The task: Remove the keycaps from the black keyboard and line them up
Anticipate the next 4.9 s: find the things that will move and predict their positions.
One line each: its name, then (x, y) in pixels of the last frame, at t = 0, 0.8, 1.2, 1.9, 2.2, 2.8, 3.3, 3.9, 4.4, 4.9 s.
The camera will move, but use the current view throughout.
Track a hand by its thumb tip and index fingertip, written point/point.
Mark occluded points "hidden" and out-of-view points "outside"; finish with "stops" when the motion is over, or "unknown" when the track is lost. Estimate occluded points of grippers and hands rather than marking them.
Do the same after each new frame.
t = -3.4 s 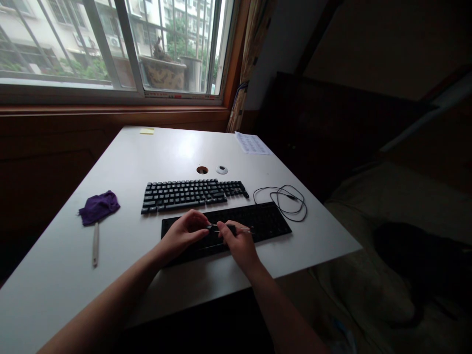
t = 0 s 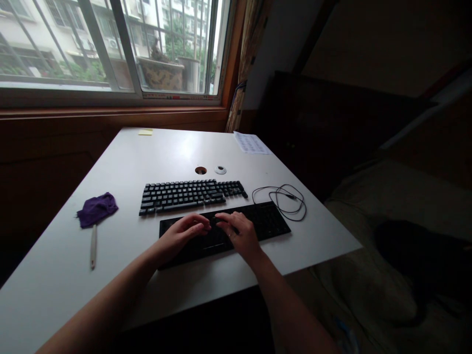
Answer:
wire keycap puller with black handle: (234, 229) (240, 203) (244, 204) (240, 208) (239, 207) (239, 205) (223, 205) (220, 206) (220, 206) (232, 201)
black keycap: (216, 219) (230, 201) stops
right hand: (220, 224)/(216, 217) (232, 202)/(231, 198) (237, 202)/(233, 198) (234, 204)/(229, 199) (233, 203)/(229, 199) (234, 201)/(228, 195) (227, 204)/(216, 195) (223, 204)/(214, 196) (224, 205)/(215, 196) (229, 197)/(222, 188)

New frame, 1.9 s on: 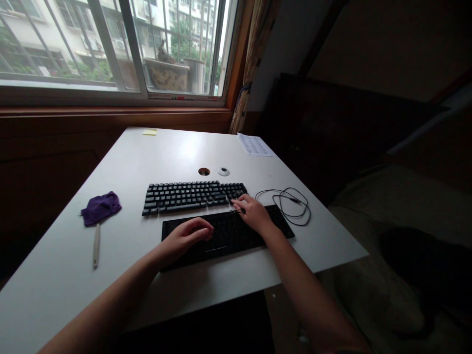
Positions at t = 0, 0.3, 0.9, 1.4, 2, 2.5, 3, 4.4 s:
wire keycap puller with black handle: (243, 210) (242, 209) (242, 208) (226, 207) (223, 208) (223, 208) (235, 203) (284, 228)
right hand: (237, 206)/(232, 202) (236, 206)/(232, 201) (238, 203)/(232, 197) (230, 206)/(219, 197) (226, 206)/(217, 197) (227, 207)/(218, 197) (233, 199)/(225, 190) (277, 221)/(272, 225)

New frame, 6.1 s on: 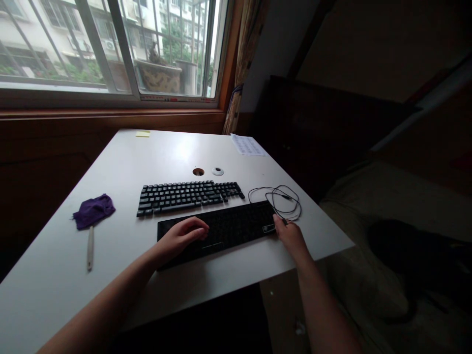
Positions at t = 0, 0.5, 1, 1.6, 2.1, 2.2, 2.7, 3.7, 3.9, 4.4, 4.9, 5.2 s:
wire keycap puller with black handle: (283, 222) (265, 222) (247, 214) (279, 222) (248, 228) (248, 227) (246, 224) (222, 227) stops
black keycap: (266, 229) (248, 225) (229, 215) (267, 215) (236, 223) (236, 223) (234, 220) (206, 225) stops
left hand: (205, 231)/(207, 231) (207, 233)/(208, 230) (207, 234)/(209, 230) (207, 234)/(209, 233) (206, 233)/(208, 233) (206, 233)/(208, 233) (207, 234)/(210, 233) (202, 232)/(205, 224) (201, 230)/(206, 224) (203, 232)/(205, 223) (202, 230)/(203, 221) (203, 231)/(203, 217)
right hand: (274, 216)/(277, 232) (259, 211)/(261, 229) (245, 204)/(242, 221) (274, 216)/(266, 215) (239, 226)/(235, 222) (239, 226)/(235, 223) (236, 223)/(232, 220) (210, 225)/(204, 229) (210, 227)/(205, 229) (209, 231)/(207, 227) stops

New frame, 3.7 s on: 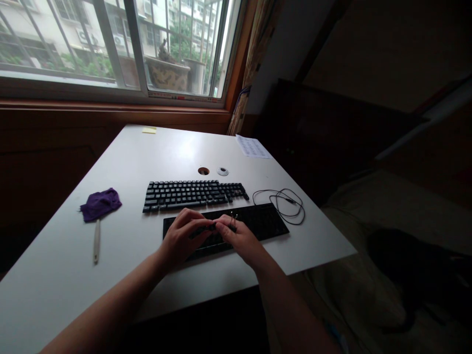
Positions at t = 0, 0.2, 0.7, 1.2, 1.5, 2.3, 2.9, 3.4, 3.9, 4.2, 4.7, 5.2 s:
wire keycap puller with black handle: (229, 227) (229, 227) (230, 228) (230, 227) (227, 230) (249, 203) (246, 202) (247, 210) (243, 209) (243, 209) (244, 208) (283, 213)
black keycap: (214, 224) (213, 224) (213, 226) (214, 225) (213, 227) (239, 201) (237, 201) (236, 202) hidden hidden hidden (237, 199)
right hand: (218, 225)/(211, 229) (217, 227)/(211, 228) (215, 231)/(213, 226) (218, 228)/(216, 223) (218, 231)/(215, 225) (242, 204)/(240, 202) (241, 203)/(239, 201) (241, 208)/(237, 203) (238, 207)/(234, 202) (238, 206)/(234, 201) (238, 206)/(234, 199) (279, 204)/(270, 204)

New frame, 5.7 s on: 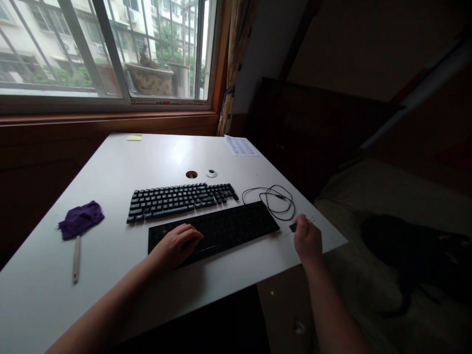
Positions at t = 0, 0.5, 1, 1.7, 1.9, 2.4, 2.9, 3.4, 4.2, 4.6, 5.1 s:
wire keycap puller with black handle: (297, 226) (284, 222) (283, 220) (276, 220) (277, 223) (281, 220) (280, 219) (278, 219) (259, 221) (216, 228) (181, 235)
black keycap: hidden hidden hidden hidden hidden hidden (268, 229) (269, 229) (241, 227) (198, 235) (226, 215)
left hand: (197, 240)/(203, 241) (198, 241)/(202, 242) (198, 241)/(203, 243) (199, 241)/(203, 242) (199, 242)/(203, 242) (198, 242)/(202, 243) (198, 242)/(202, 243) (198, 242)/(202, 244) (199, 242)/(204, 241) (199, 243)/(201, 232) (191, 233)/(194, 227)
right hand: (300, 217)/(291, 224) (277, 214)/(276, 220) (277, 209)/(277, 224) (266, 215)/(269, 224) (268, 217)/(271, 225) (272, 214)/(274, 228) (272, 212)/(272, 227) (267, 217)/(269, 230) (247, 216)/(249, 230) (211, 219)/(210, 241) (225, 217)/(229, 212)

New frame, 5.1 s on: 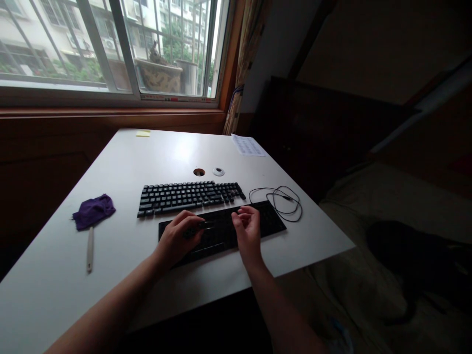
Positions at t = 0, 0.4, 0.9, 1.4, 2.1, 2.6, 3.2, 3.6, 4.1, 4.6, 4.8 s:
wire keycap puller with black handle: (191, 231) (200, 230) (207, 230) (209, 232) (227, 231) (227, 232) (222, 235) (253, 212) (250, 197) stops
black keycap: (235, 213) (210, 229) (210, 233) (210, 231) (200, 221) (208, 229) (210, 233) (244, 208) (243, 195) stops
left hand: (201, 229)/(204, 224) (204, 233)/(207, 228) (206, 235)/(206, 234) (207, 236)/(207, 234) (200, 226)/(197, 218) (206, 236)/(203, 228) (208, 240)/(205, 232) (206, 235)/(207, 233) (207, 236)/(209, 238) stops
right hand: (234, 215)/(239, 211) (212, 235)/(210, 227) (213, 235)/(210, 233) (215, 231)/(213, 236) (219, 233)/(221, 226) (216, 235)/(214, 226) (213, 237)/(210, 230) (245, 211)/(242, 208) (245, 199)/(243, 196) stops

